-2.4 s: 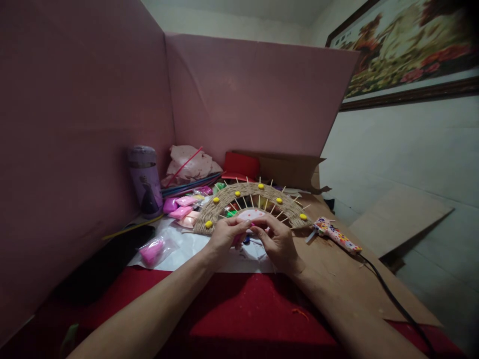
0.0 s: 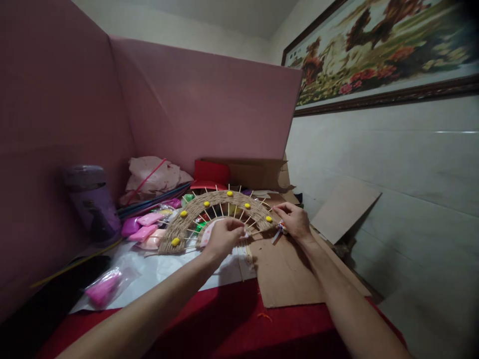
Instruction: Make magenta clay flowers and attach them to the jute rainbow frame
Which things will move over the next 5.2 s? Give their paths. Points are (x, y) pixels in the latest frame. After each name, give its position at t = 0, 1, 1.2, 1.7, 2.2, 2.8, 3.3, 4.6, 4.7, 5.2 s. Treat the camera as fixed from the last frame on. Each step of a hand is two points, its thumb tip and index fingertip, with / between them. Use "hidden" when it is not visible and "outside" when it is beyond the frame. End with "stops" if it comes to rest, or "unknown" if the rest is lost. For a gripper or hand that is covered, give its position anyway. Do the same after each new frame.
left hand: (244, 230)/(246, 230) (259, 233)/(259, 233) stops
right hand: (274, 208)/(274, 210) (273, 217)/(275, 220) (273, 217)/(275, 220) (270, 218)/(273, 221) (272, 220)/(274, 223) (272, 218)/(274, 221) (270, 214)/(276, 220) (269, 216)/(274, 219) (269, 216)/(274, 218) (269, 215)/(273, 214)

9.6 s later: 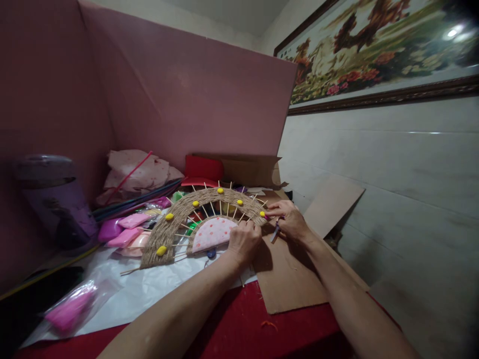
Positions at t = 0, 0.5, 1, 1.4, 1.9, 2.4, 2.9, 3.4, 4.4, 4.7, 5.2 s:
magenta clay lump: hidden hidden hidden hidden (240, 237) (237, 243) (228, 241) (225, 246) (220, 241) (223, 254) (224, 256)
left hand: (256, 232)/(255, 232) (255, 232)/(255, 233) (256, 231)/(255, 231) (249, 204)/(251, 216) (239, 215)/(244, 224) (239, 236)/(236, 240) (239, 239)/(236, 238) (240, 244)/(231, 245) (227, 236)/(227, 235) (232, 235)/(226, 243) (233, 237)/(233, 237)
right hand: (271, 216)/(263, 214) (269, 217)/(263, 215) (275, 213)/(264, 209) (269, 212)/(258, 208) (241, 239)/(238, 233) (242, 244)/(238, 243) (239, 244)/(236, 242) (239, 247)/(236, 247) (243, 237)/(242, 235) (237, 244)/(236, 237) (241, 240)/(237, 236)

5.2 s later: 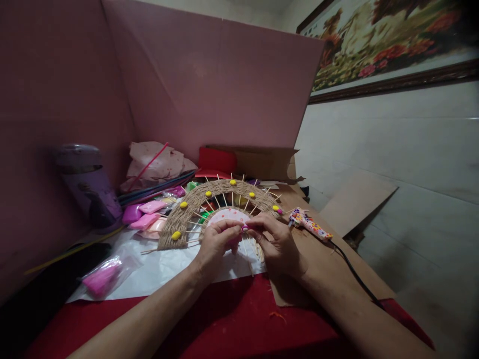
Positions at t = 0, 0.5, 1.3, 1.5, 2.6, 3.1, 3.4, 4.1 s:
magenta clay lump: (234, 244) (238, 241) (234, 250) (234, 249) (236, 253) (232, 254) stops
left hand: (244, 227)/(244, 227) (244, 225)/(245, 227) (247, 228)/(239, 243) (246, 226)/(238, 239) (245, 227)/(241, 244) stops
right hand: (251, 231)/(247, 227) (246, 239)/(242, 236) (250, 232)/(247, 231) (252, 233)/(243, 228) (250, 235)/(246, 235) stops

